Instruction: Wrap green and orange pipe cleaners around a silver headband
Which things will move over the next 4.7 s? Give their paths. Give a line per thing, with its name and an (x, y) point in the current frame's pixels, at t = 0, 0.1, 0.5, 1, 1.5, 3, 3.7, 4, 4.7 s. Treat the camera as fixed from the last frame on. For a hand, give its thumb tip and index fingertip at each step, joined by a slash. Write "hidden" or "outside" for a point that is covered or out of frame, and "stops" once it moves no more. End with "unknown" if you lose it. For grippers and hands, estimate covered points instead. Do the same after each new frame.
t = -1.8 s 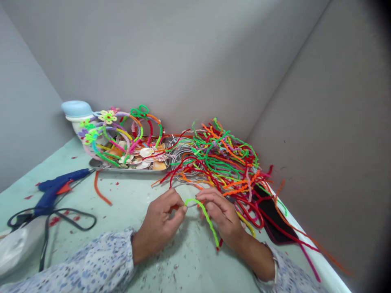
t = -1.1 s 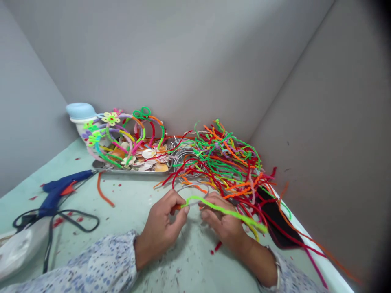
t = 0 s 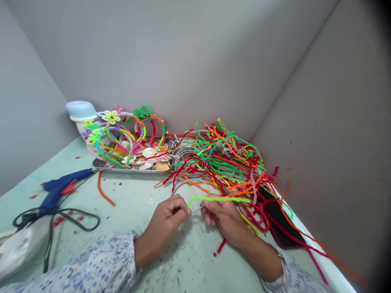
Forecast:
lime green pipe cleaner: (216, 199) (218, 200) (225, 202) (225, 200) (219, 191) (210, 189) (206, 191) (205, 191) (202, 187)
left hand: (188, 210)/(186, 220) (189, 209)/(186, 219) (189, 213)/(192, 212) (190, 209)/(197, 207) (191, 209)/(194, 204) (192, 212)/(195, 213) (192, 213)/(193, 216) (192, 213)/(193, 218) (190, 208)/(192, 210)
right hand: (203, 200)/(202, 211) (204, 199)/(203, 208) (207, 197)/(207, 205) (208, 196)/(205, 202) (207, 196)/(205, 202) (207, 194)/(205, 205) (207, 194)/(205, 206) (206, 195)/(205, 206) (202, 201)/(197, 204)

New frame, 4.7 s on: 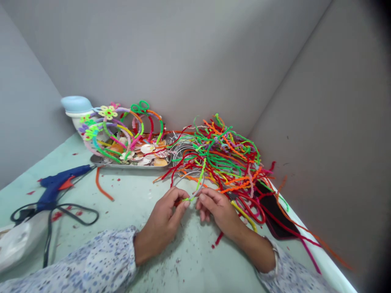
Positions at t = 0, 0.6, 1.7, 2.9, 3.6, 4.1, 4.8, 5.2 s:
lime green pipe cleaner: (200, 181) (199, 180) (206, 187) (229, 213) (233, 225) (225, 213) (220, 201) (213, 190)
left hand: (188, 201)/(190, 204) (185, 202)/(188, 205) (184, 199)/(187, 201) (189, 203)/(192, 207) (190, 206)/(195, 210) (187, 207)/(190, 203) (189, 207)/(189, 208) (190, 207)/(188, 209)
right hand: (200, 195)/(195, 197) (197, 200)/(189, 202) (193, 212)/(189, 199) (197, 212)/(195, 211) (200, 214)/(195, 214) (204, 208)/(199, 197) (204, 206)/(198, 202) (203, 205)/(199, 204)

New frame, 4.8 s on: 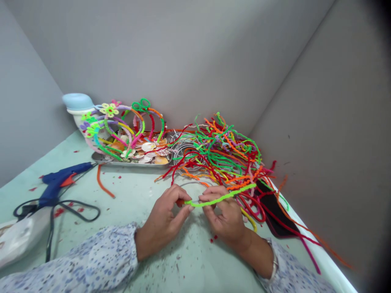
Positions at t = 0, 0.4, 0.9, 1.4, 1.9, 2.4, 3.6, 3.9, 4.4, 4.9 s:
lime green pipe cleaner: (221, 199) (214, 187) (205, 184) (204, 184) (205, 184) (207, 183) (204, 185) stops

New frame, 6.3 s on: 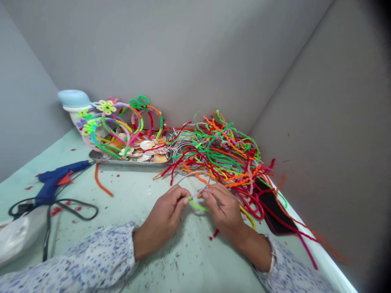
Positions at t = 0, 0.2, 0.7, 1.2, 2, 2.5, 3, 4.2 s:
lime green pipe cleaner: (198, 207) (203, 212) (203, 212) (200, 211) (202, 213) (213, 220) (218, 213) (209, 184)
right hand: (204, 194)/(200, 199) (206, 188)/(204, 198) (206, 189)/(209, 184) (203, 192)/(203, 189) (202, 193)/(203, 191) (201, 193)/(202, 192) stops

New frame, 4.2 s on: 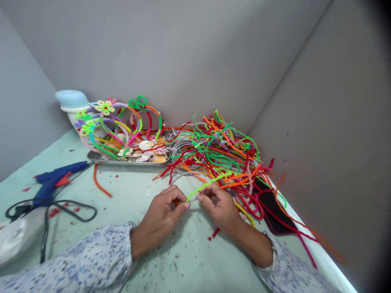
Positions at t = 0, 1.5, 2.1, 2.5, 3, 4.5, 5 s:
lime green pipe cleaner: (208, 184) (210, 177) (213, 175) (213, 175) (212, 176) (208, 182) (208, 180)
left hand: (189, 203)/(187, 208) (187, 195)/(191, 199) (186, 197)/(188, 191) (184, 194)/(188, 192) (187, 196)/(191, 194) (191, 200)/(190, 207) (191, 199)/(192, 205)
right hand: (198, 196)/(199, 194) (199, 194)/(198, 193) (203, 188)/(202, 196) (205, 186)/(205, 196) (205, 186)/(205, 197) (196, 196)/(196, 205) (196, 198)/(196, 199)

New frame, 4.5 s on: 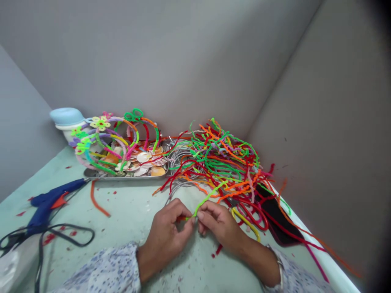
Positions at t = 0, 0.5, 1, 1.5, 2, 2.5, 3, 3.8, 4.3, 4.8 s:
lime green pipe cleaner: (208, 196) (209, 194) (206, 188) (203, 187) (197, 191) (197, 195) (199, 197) (201, 198) (199, 201) (196, 200)
silver headband with orange wrapping: (193, 217) (192, 216) (194, 211) (193, 212) (193, 212) (193, 213) (194, 215) (194, 216) (196, 211) (195, 207)
left hand: (192, 217)/(191, 224) (192, 215)/(193, 221) (190, 213)/(193, 215) (190, 213)/(193, 216) (191, 214)/(194, 217) (190, 215)/(193, 219) (191, 217)/(195, 221) (191, 217)/(195, 221) (189, 215)/(196, 211) (183, 213)/(192, 208)
right hand: (197, 213)/(197, 221) (197, 214)/(197, 215) (200, 213)/(201, 210) (200, 215)/(195, 209) (200, 215)/(195, 210) (199, 215)/(194, 212) (198, 216)/(196, 219) (198, 216)/(197, 221) (202, 214)/(199, 207) (196, 221)/(193, 209)

